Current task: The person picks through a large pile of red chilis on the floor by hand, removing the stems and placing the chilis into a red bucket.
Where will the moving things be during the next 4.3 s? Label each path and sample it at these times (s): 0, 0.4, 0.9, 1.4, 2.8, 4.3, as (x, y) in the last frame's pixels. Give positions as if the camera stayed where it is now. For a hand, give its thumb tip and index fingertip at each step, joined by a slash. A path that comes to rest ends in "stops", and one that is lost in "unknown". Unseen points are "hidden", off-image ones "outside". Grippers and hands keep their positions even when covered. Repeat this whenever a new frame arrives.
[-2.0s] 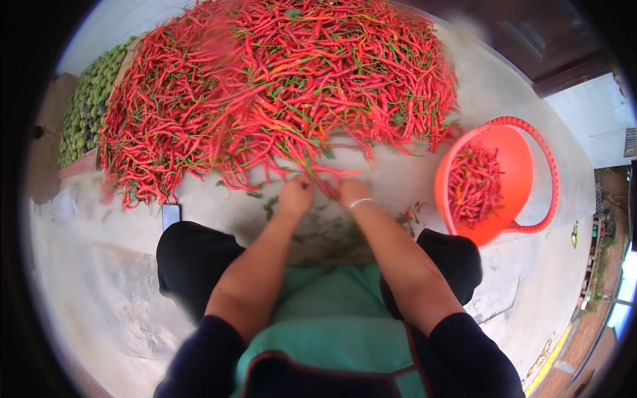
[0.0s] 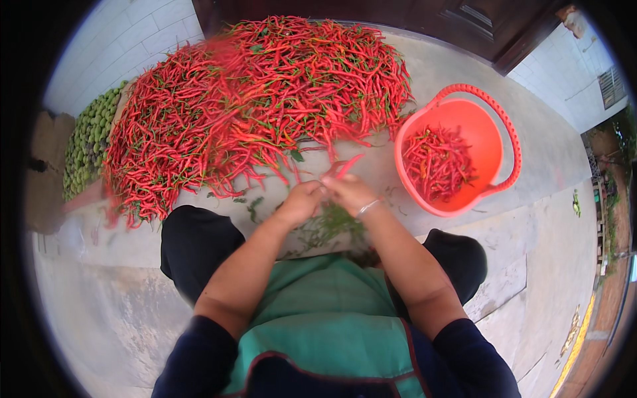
bunch of red chilis: (343, 169) (427, 148) hidden hidden hidden hidden
bunch of red chilis: hidden hidden (302, 183) (321, 177) (434, 150) hidden
left hand: (323, 189)/(325, 196) (347, 195)/(342, 194) (290, 194)/(280, 193) (315, 202)/(312, 200) (333, 204)/(326, 197) (316, 166)/(318, 164)
right hand: (321, 179)/(324, 183) (412, 156)/(423, 155) (305, 196)/(311, 189) (322, 184)/(322, 187) (422, 155)/(435, 148) (343, 186)/(344, 183)

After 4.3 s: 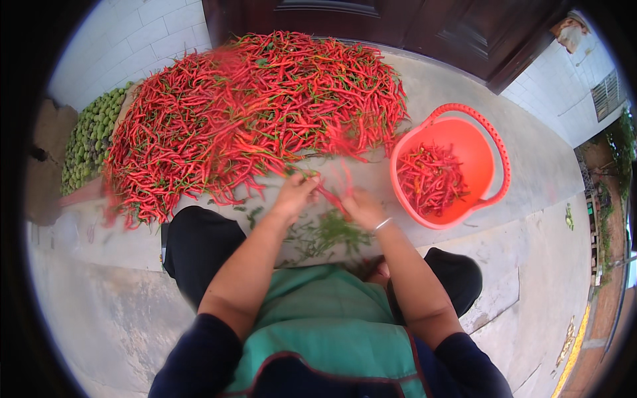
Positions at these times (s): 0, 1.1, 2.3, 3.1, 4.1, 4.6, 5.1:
bunch of red chilis: (335, 198) (338, 197) (357, 178) (359, 182) (438, 165) hidden hidden
small red chili: hidden hidden hidden hidden (321, 194) (320, 199) (359, 209)
left hand: (318, 179)/(319, 177) (331, 184)/(332, 181) (335, 196)/(333, 195) (323, 196)/(328, 199) (333, 211)/(328, 203) (306, 203)/(304, 202) (355, 209)/(358, 219)
right hand: (342, 198)/(343, 196) (341, 182)/(333, 184) (339, 185)/(340, 187) (347, 189)/(345, 188) (430, 163)/(437, 154) (324, 200)/(323, 196) (370, 208)/(367, 204)

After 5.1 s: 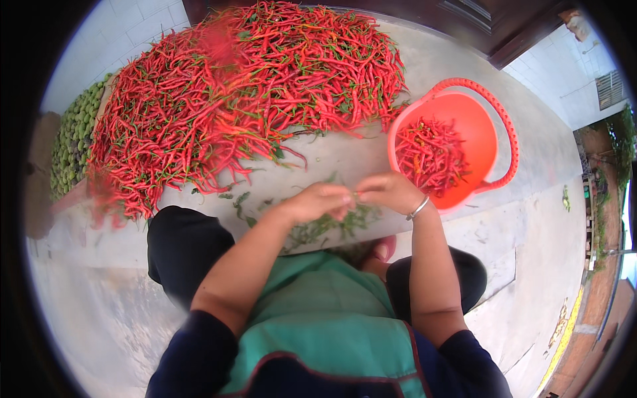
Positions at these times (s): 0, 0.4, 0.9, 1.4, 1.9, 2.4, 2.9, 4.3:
curved dark red chili: (296, 154) (296, 154) (307, 168) (306, 185) hidden hidden hidden hidden
heap of green chili stems: (333, 223) (333, 223) (333, 223) (333, 223) (333, 223) (333, 223) (299, 224) (288, 230)
left hand: (348, 196)/(351, 207) (299, 181)/(300, 181) (289, 175)/(291, 175) (306, 171)/(304, 177) (327, 191)/(325, 187) (258, 194)/(254, 189) (287, 213)/(293, 206) (288, 118)/(291, 117)
right hand: (366, 196)/(362, 190) (361, 144)/(364, 133) (315, 175)/(316, 170) (321, 186)/(320, 180) (422, 155)/(425, 141) (327, 172)/(330, 157) (316, 221)/(309, 206) (302, 126)/(305, 124)

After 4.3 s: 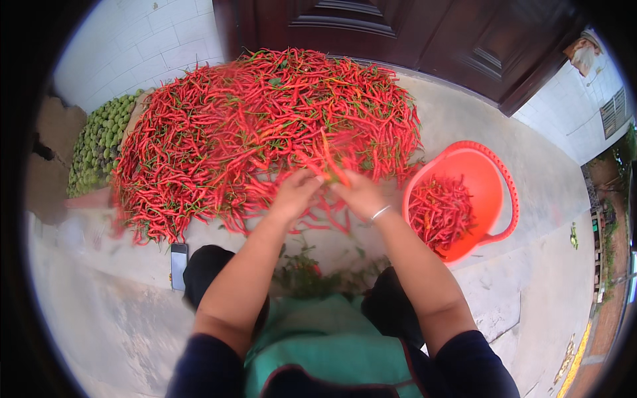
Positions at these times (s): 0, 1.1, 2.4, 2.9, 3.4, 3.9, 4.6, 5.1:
bunch of red and orange chilis: (329, 169) (328, 193) (337, 194) (335, 213) (326, 206) (345, 205) (370, 205) hidden
left hand: (320, 179)/(322, 177) (316, 181)/(317, 183) (322, 188)/(327, 184) (322, 210)/(328, 198) (318, 201)/(316, 201) (324, 208)/(327, 214) (346, 224)/(346, 229) (308, 236)/(307, 222)
right hand: (332, 187)/(334, 185) (328, 192)/(320, 190) (330, 202)/(338, 185) (328, 222)/(330, 220) (323, 213)/(329, 212) (340, 212)/(333, 217) (366, 214)/(363, 212) (351, 220)/(350, 216)

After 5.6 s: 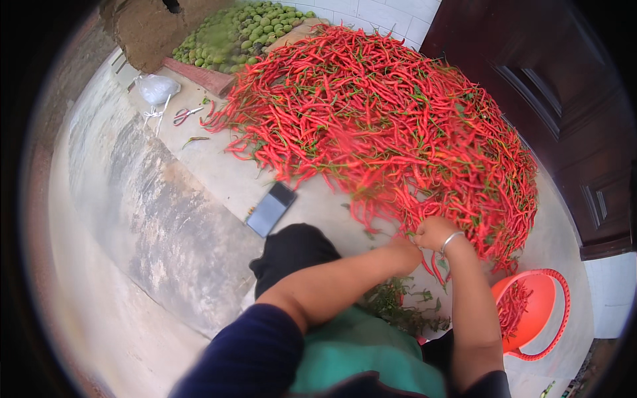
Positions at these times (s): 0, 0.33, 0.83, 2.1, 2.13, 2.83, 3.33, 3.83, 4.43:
bunch of red chilis: hidden hidden (427, 266) (478, 258) (479, 258) (527, 297) hidden hidden hidden
bunch of red chilis: hidden hidden hidden hidden hidden hidden hidden (399, 262) (414, 250)
left hand: (406, 266)/(406, 261) (405, 250)/(407, 249) (405, 266)/(404, 261) (460, 273)/(456, 279) (460, 273)/(456, 280) (457, 285)/(450, 291) (393, 263)/(393, 259) (393, 258)/(390, 252) (411, 242)/(405, 236)
right hand: (415, 237)/(420, 236) (355, 139)/(356, 121) (426, 274)/(440, 270) (473, 263)/(458, 258) (473, 263)/(458, 259) (522, 294)/(517, 285) (387, 296)/(387, 293) (395, 286)/(397, 281) (413, 254)/(417, 250)

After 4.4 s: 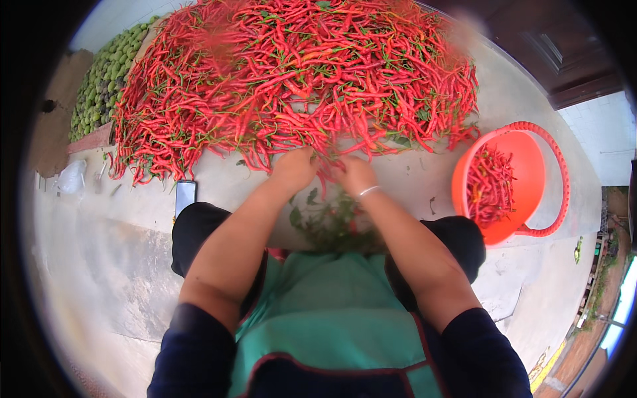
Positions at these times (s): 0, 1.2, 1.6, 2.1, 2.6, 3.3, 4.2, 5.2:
bunch of red chilis: (335, 164) (420, 162) (419, 168) hidden hidden hidden hidden hidden
bunch of red chilis: hidden hidden hidden hidden (319, 170) (418, 174) (508, 176) hidden
left hand: (318, 160)/(310, 157) (361, 142)/(363, 147) (414, 191)/(404, 192) (331, 142)/(327, 135) (299, 157)/(297, 150) (383, 165)/(384, 171) (406, 194)/(400, 179) (381, 143)/(384, 133)
right hand: (335, 170)/(340, 163) (419, 168)/(410, 164) (418, 166)/(404, 168) (429, 165)/(433, 153) (333, 173)/(334, 171) (414, 176)/(405, 173) (507, 185)/(521, 174) (419, 142)/(414, 138)

